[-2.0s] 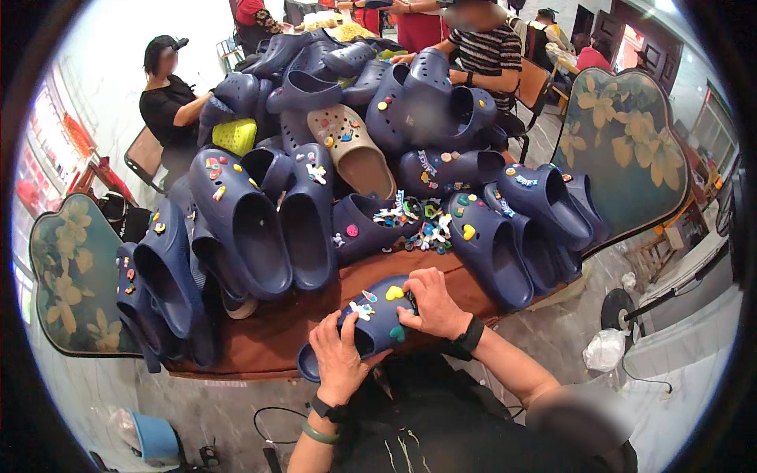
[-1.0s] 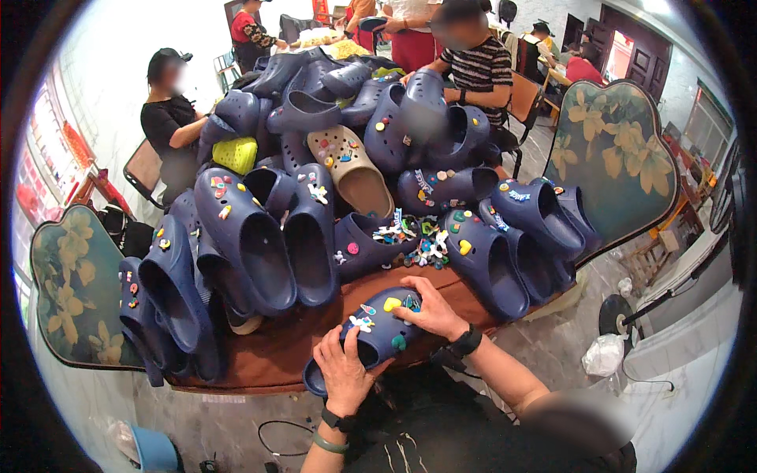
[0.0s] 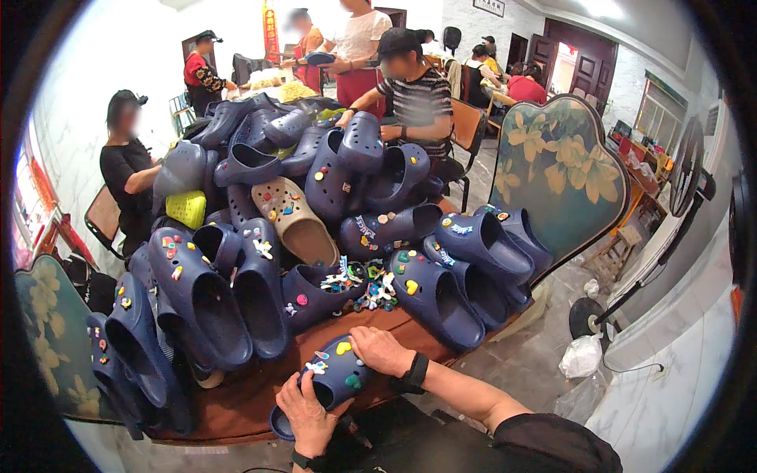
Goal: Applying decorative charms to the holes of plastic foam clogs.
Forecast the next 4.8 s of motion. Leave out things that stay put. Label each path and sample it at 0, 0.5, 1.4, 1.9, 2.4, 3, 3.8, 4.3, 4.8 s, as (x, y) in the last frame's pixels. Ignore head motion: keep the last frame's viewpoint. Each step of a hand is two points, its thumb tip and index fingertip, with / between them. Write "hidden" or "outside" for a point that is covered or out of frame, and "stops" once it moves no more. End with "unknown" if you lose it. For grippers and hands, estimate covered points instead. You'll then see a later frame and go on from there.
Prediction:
white cartoon figure charm: (316, 367) (316, 367) (316, 367) (316, 367) (316, 367) (316, 367) (316, 367) (323, 354) (330, 341)
blue flower-shaped charm: hidden hidden (372, 351) (409, 334) hidden hidden hidden hidden hidden
small dark teal charm: hidden hidden (338, 342) (338, 342) (338, 342) (358, 351) (380, 332) (390, 323) (390, 323)
right hand: (351, 343)/(354, 338) (353, 350)/(361, 339) (366, 360)/(358, 331) (371, 323)/(365, 331) (372, 321)/(372, 318) (369, 355)/(358, 334) (365, 313)/(365, 311) (312, 375)/(311, 365) (318, 344)/(332, 337)

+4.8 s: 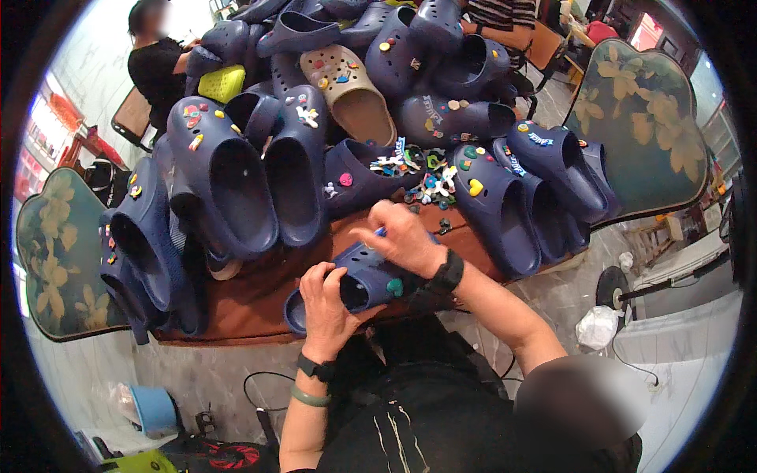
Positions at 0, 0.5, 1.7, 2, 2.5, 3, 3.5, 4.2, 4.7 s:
yellow heart charm: (392, 240) (394, 238) (368, 238) (362, 238) (371, 236) hidden hidden hidden hidden
left hand: (378, 308)/(345, 271) (379, 303)/(345, 266) (383, 304)/(351, 265) (381, 303)/(350, 261) stops
right hand: (359, 235)/(377, 228) (393, 250)/(386, 225) (378, 243)/(378, 239) (377, 240)/(382, 235) (377, 237)/(383, 234) (377, 243)/(373, 235) (372, 247)/(377, 234) (375, 238)/(381, 234) (375, 241)/(381, 236)

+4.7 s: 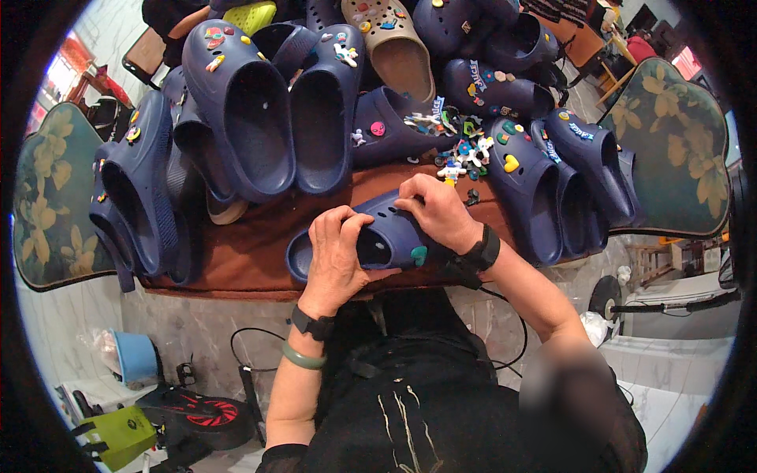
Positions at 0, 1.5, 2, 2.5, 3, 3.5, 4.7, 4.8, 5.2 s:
navy foam clog: (373, 240) (382, 227) (383, 228) (385, 229) (381, 227) (372, 236) (372, 247) (371, 248) (362, 255)
green heart charm: (419, 254) (410, 235) hidden hidden hidden (467, 202) stops
blue flower-shaped charm: hidden hidden hidden hidden hidden hidden (442, 178) (399, 214) (366, 227)
right hand: (398, 200)/(406, 196) (411, 237)/(409, 226) (473, 170)/(464, 163) (432, 245)/(432, 221) (433, 180)/(430, 183) (489, 178)/(484, 170) (448, 187)/(449, 173) (408, 218)/(407, 208) (370, 223)/(370, 215)

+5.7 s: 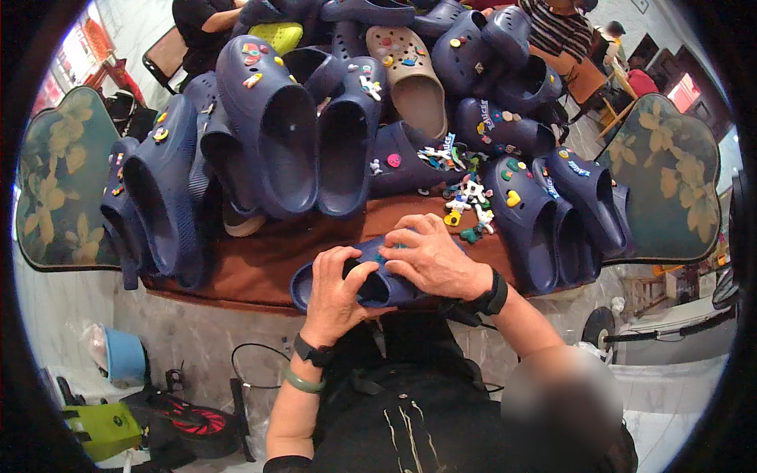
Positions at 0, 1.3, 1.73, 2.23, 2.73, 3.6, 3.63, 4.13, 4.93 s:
navy foam clog: (373, 274) (383, 272) (379, 275) (379, 272) (382, 267) stops
yellow heart charm: (452, 218) (452, 218) (452, 218) (452, 218) (452, 218) (444, 227) (443, 229) (424, 245) (428, 246)
blue flower-shaped charm: (381, 258) hidden (383, 251) (385, 247) stops
left hand: (386, 307)/(374, 266) (358, 254)/(369, 246) (362, 281)/(347, 248) (379, 290)/(365, 264) (362, 269)/(351, 240) (355, 264)/(345, 240) (356, 263)/(346, 239) (361, 257)/(350, 235) (361, 258)/(350, 235)
right hand: (391, 267)/(387, 260) (386, 251)/(385, 245) (388, 259)/(383, 246) (394, 278)/(390, 272) (410, 241)/(397, 231) (444, 238)/(446, 226) (443, 239)/(445, 228) (436, 259)/(433, 248) (438, 245)/(433, 242)

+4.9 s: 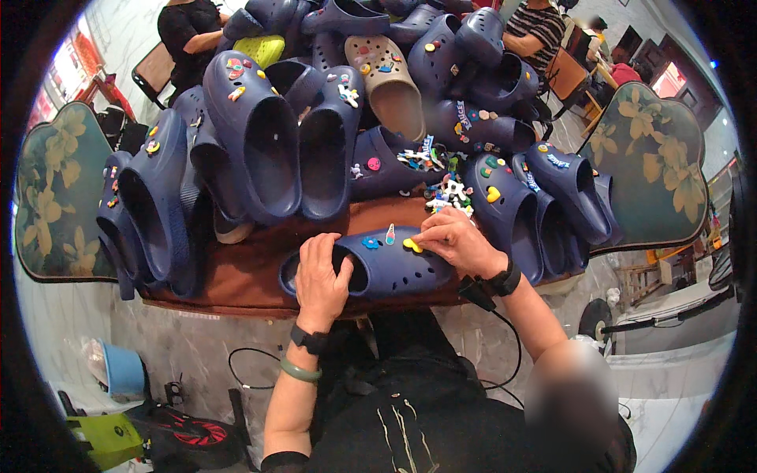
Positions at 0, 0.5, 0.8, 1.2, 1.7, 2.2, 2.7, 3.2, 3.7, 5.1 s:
green heart charm: hidden hidden hidden hidden hidden (445, 235) (401, 279) (394, 286) (392, 279) (390, 280)
right hand: (422, 244)/(416, 241) (417, 253)/(421, 239) (414, 255)/(422, 240) (397, 244)/(395, 237) (423, 224)/(425, 220) (447, 242)/(447, 229) (410, 287)/(406, 272) (406, 295)/(397, 280) (405, 295)/(398, 274) (452, 239)/(458, 225)

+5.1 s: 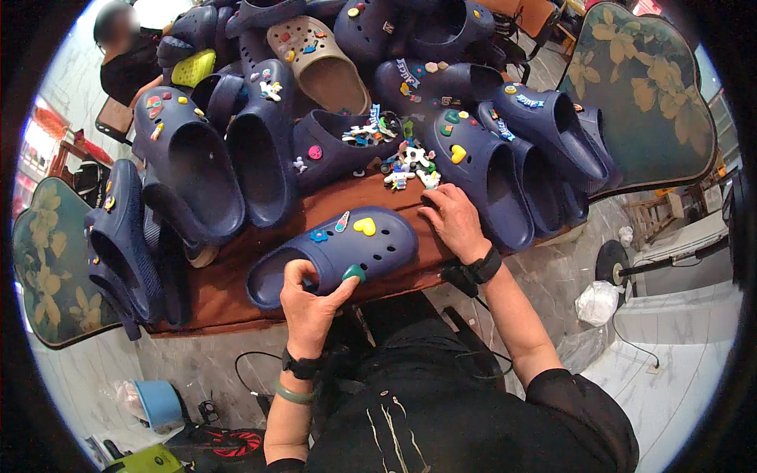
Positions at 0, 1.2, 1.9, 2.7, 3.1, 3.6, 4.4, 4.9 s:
left hand: (351, 280)/(319, 258) (357, 274)/(327, 240) (359, 274)/(332, 246) stops
right hand: (426, 210)/(428, 194) (395, 265)/(382, 247) (394, 286)/(383, 251) (401, 257)/(396, 244) (397, 265)/(386, 250) (411, 273)/(388, 258) (422, 274)/(418, 266) (390, 257)/(388, 243)

